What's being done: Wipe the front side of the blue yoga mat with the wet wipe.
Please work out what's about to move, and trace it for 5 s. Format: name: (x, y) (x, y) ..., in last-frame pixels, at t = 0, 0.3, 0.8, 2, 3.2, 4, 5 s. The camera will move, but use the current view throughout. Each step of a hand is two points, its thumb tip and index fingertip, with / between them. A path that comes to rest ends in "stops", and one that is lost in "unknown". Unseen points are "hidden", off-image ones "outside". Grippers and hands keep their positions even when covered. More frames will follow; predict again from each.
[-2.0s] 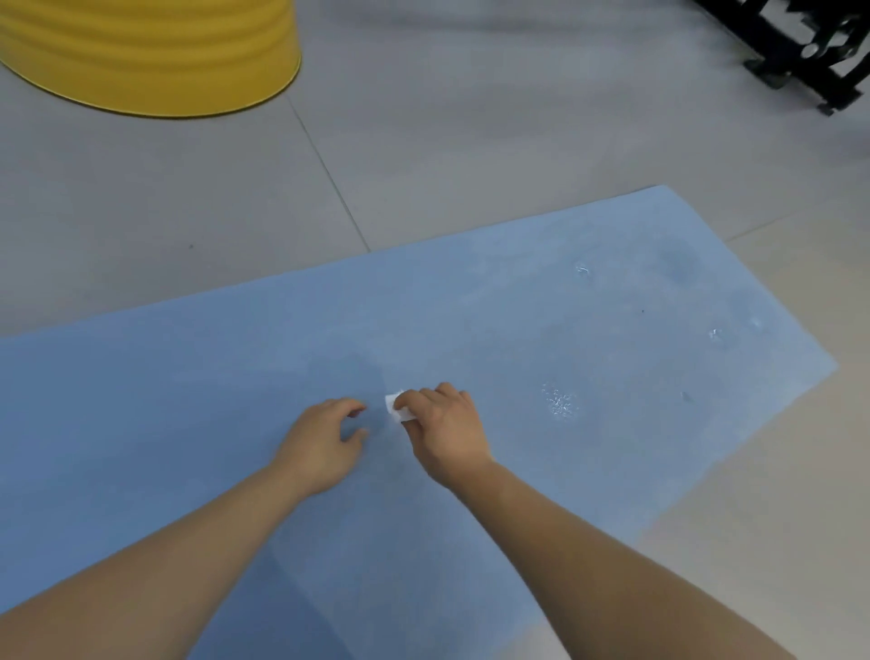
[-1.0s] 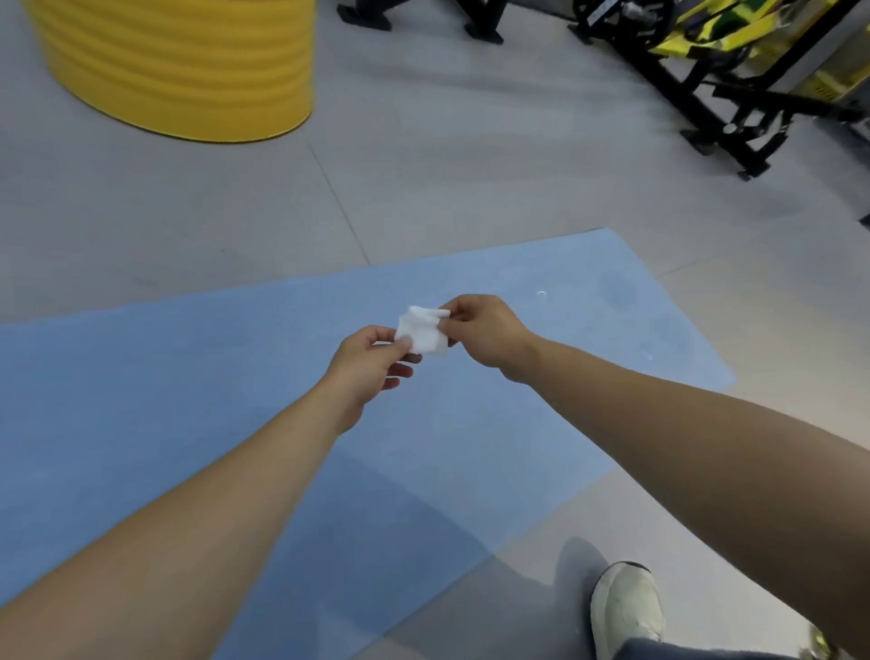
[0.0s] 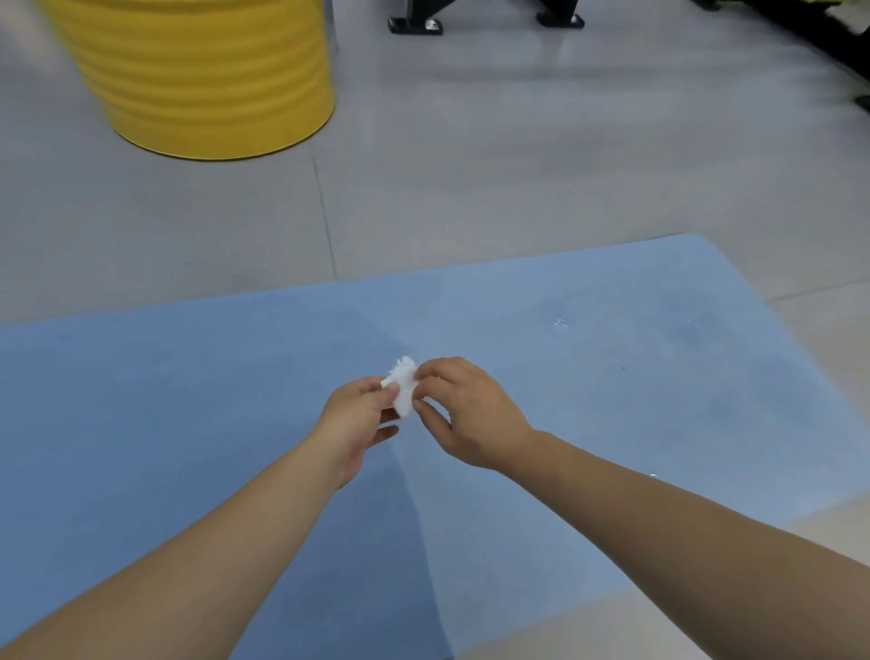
white wet wipe: (402, 385) (438, 414) (469, 396) (448, 389) (517, 411) (534, 429) (373, 517)
left hand: (393, 387)/(405, 389) (429, 406)/(433, 405) (410, 432)/(386, 366) (372, 449)/(383, 366) (390, 496)/(390, 410) (396, 473)/(402, 431) (355, 517)/(390, 439)
right hand: (422, 401)/(418, 392) (441, 410)/(434, 397) (470, 385)/(473, 391) (461, 403)/(451, 393) (528, 420)/(524, 421) (543, 439)/(539, 441) (392, 530)/(378, 521)

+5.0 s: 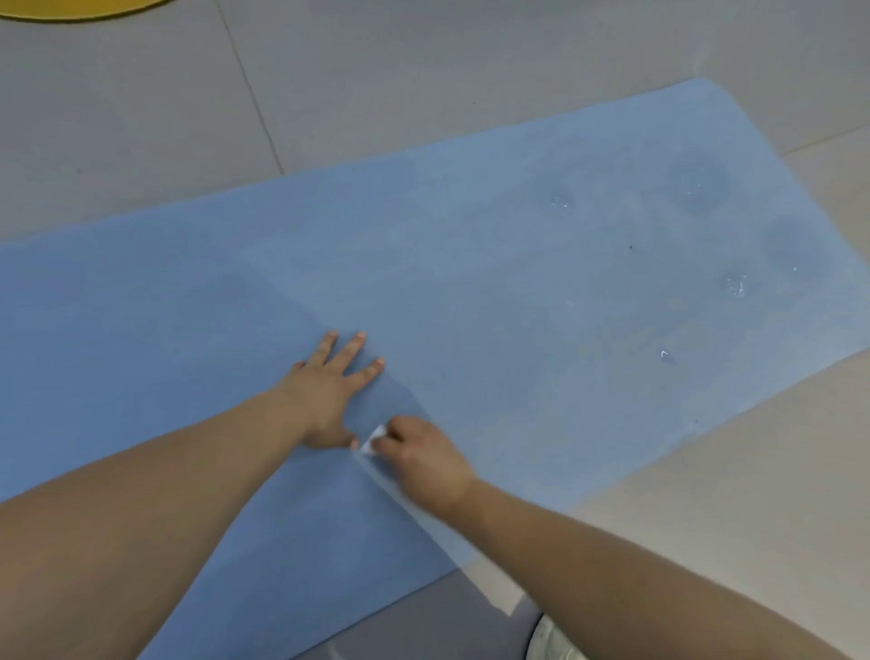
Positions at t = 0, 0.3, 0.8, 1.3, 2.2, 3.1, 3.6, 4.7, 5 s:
white wet wipe: (374, 440) (475, 389) (381, 443) (361, 513) (606, 447) (477, 469) (588, 377) (633, 276) (548, 299)
left hand: (354, 442)/(380, 356) (358, 450)/(382, 355) (389, 396)/(385, 357) (416, 391)/(443, 364) (434, 396)/(441, 363) (466, 377)/(456, 362) (508, 353)/(518, 319) (542, 274)/(550, 249) (541, 274)/(548, 244)
right hand: (397, 450)/(381, 443) (490, 387)/(484, 382) (396, 472)/(391, 465) (372, 530)/(367, 531) (618, 472)/(608, 454) (487, 485)/(484, 477) (593, 403)/(586, 395) (638, 296)/(635, 284) (556, 301)/(550, 307)

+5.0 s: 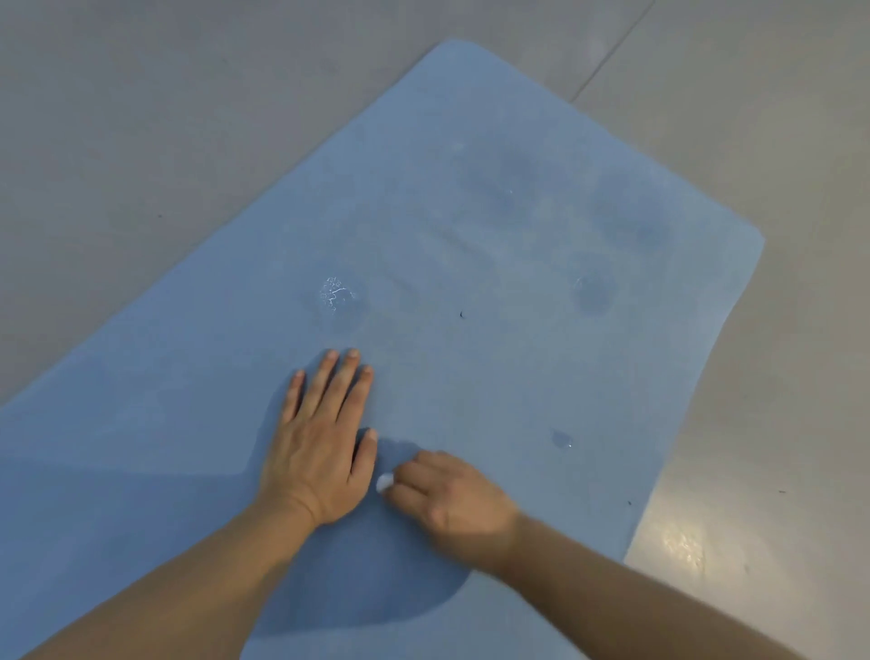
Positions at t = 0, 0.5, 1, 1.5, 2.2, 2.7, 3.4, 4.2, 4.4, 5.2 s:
white wet wipe: (385, 482) (384, 435) (399, 339) (387, 353) (326, 314) (368, 253) (248, 329) (289, 228) (268, 232) (176, 269)
left hand: (366, 431)/(359, 372) (369, 432)/(360, 374) (366, 436)/(360, 377) (256, 364)/(217, 313) (218, 357)/(176, 309) (217, 353)/(175, 305) (208, 354)/(164, 312) (207, 355)/(154, 314) (207, 355)/(156, 314) (210, 356)/(160, 322)
right hand: (395, 484)/(394, 487) (393, 446)/(386, 452) (410, 347)/(408, 348) (397, 354)/(407, 368) (336, 323)/(334, 335) (383, 261)/(385, 270) (271, 332)/(259, 330) (303, 230)/(304, 232) (288, 240)/(283, 241) (199, 265)/(202, 270)

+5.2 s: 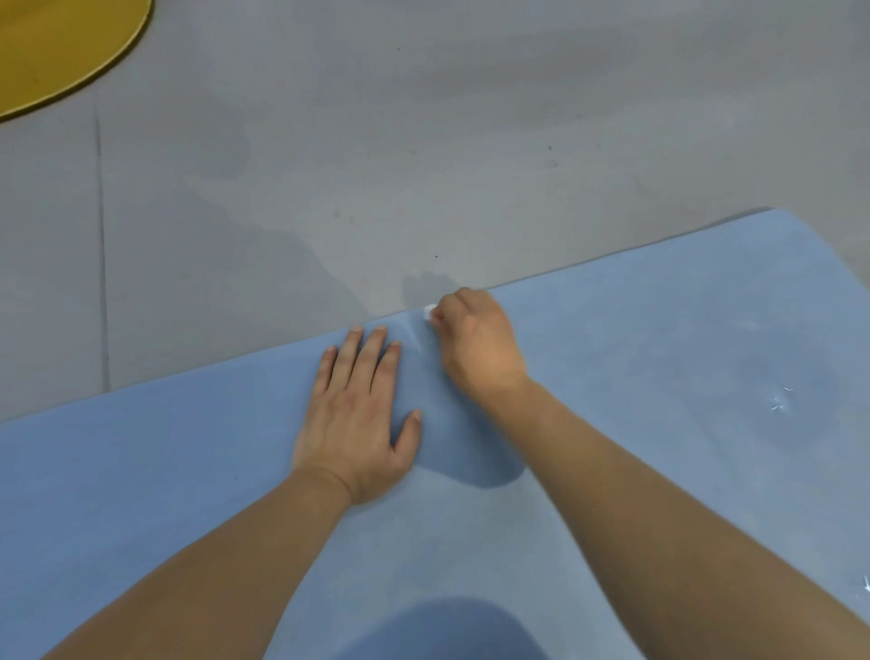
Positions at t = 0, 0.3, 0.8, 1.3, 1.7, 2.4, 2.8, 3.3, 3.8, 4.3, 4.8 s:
white wet wipe: (431, 313) (463, 292) (498, 283) (518, 287) (575, 307) (550, 366) (525, 470) (472, 644) outside outside outside
left hand: (415, 410)/(389, 349) (416, 411)/(390, 347) (414, 411)/(390, 350) (414, 411)/(390, 349) (413, 409)/(391, 349) (419, 427)/(421, 373) (436, 473)/(430, 409) outside/(471, 546) outside/(513, 653) outside outside
right hand: (449, 319)/(450, 325) (476, 308)/(471, 312) (511, 299)/(507, 303) (535, 299)/(533, 306) (584, 305)/(592, 320) (559, 374)/(563, 381) (535, 477)/(548, 491) outside outside outside outside

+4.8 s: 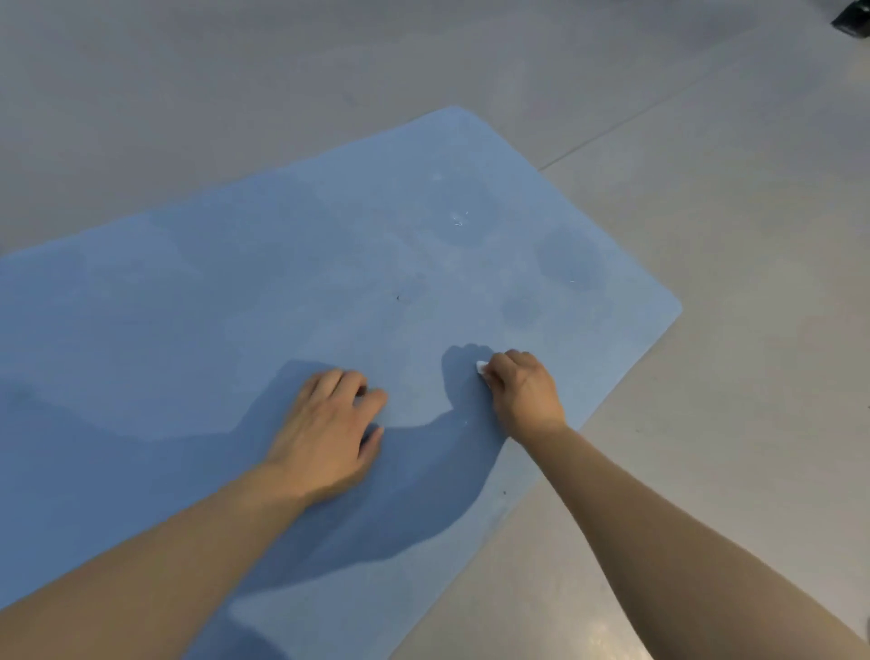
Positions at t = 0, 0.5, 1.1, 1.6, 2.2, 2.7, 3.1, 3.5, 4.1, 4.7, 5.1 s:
white wet wipe: (483, 367) (522, 380) (480, 435) (411, 549) (385, 569) (481, 508) (538, 418) (366, 526) (390, 469) (445, 364) (451, 319)
left hand: (376, 428)/(372, 405) (414, 411)/(425, 362) (412, 410)/(456, 377) (452, 414)/(467, 376) (451, 412)/(467, 377) (451, 412)/(467, 379) (451, 412)/(468, 378) (443, 401)/(459, 369) (442, 387)/(401, 291) (421, 384)/(411, 276) (420, 385)/(411, 279)
right hand: (496, 374)/(501, 383) (527, 390)/(527, 393) (489, 441)/(487, 443) (422, 555)/(410, 553) (402, 583)/(390, 570) (492, 518)/(485, 525) (551, 421)/(553, 432) (387, 521)/(379, 522) (408, 462)/(406, 475) (462, 370)/(459, 372) (467, 331)/(464, 334)

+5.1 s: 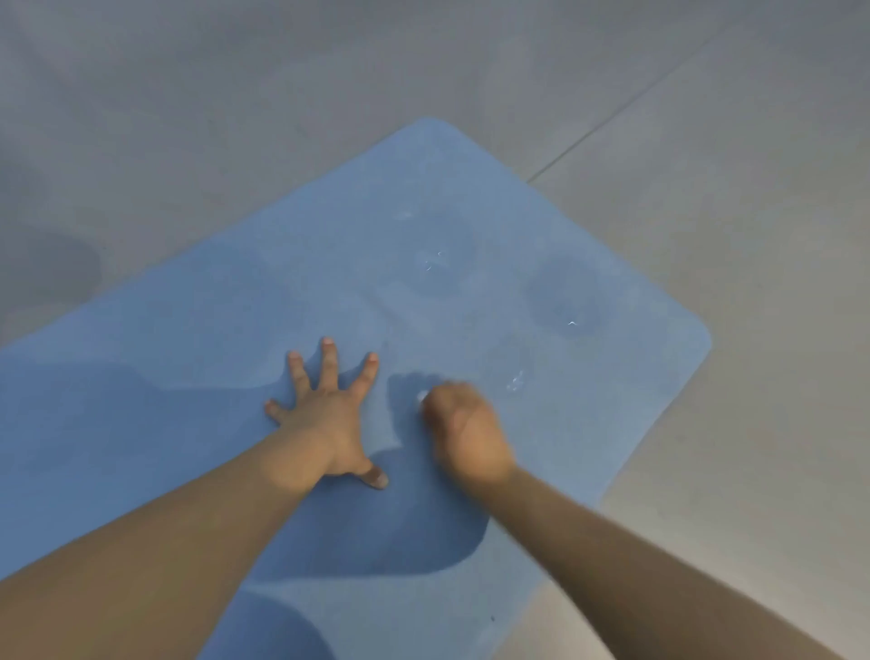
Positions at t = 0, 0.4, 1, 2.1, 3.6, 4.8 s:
white wet wipe: (423, 399) (504, 319) (504, 327) (508, 326) (516, 332) (493, 391)
left hand: (388, 488)/(374, 353) (387, 483)/(372, 352) (386, 481)/(372, 349) (444, 432)/(385, 373) (466, 437)/(427, 344) (450, 366)/(436, 350)
right hand: (442, 412)/(438, 415) (525, 331)/(524, 334) (517, 330)/(506, 327) (514, 323)/(508, 326) (527, 335)/(515, 331) (515, 392)/(512, 393)

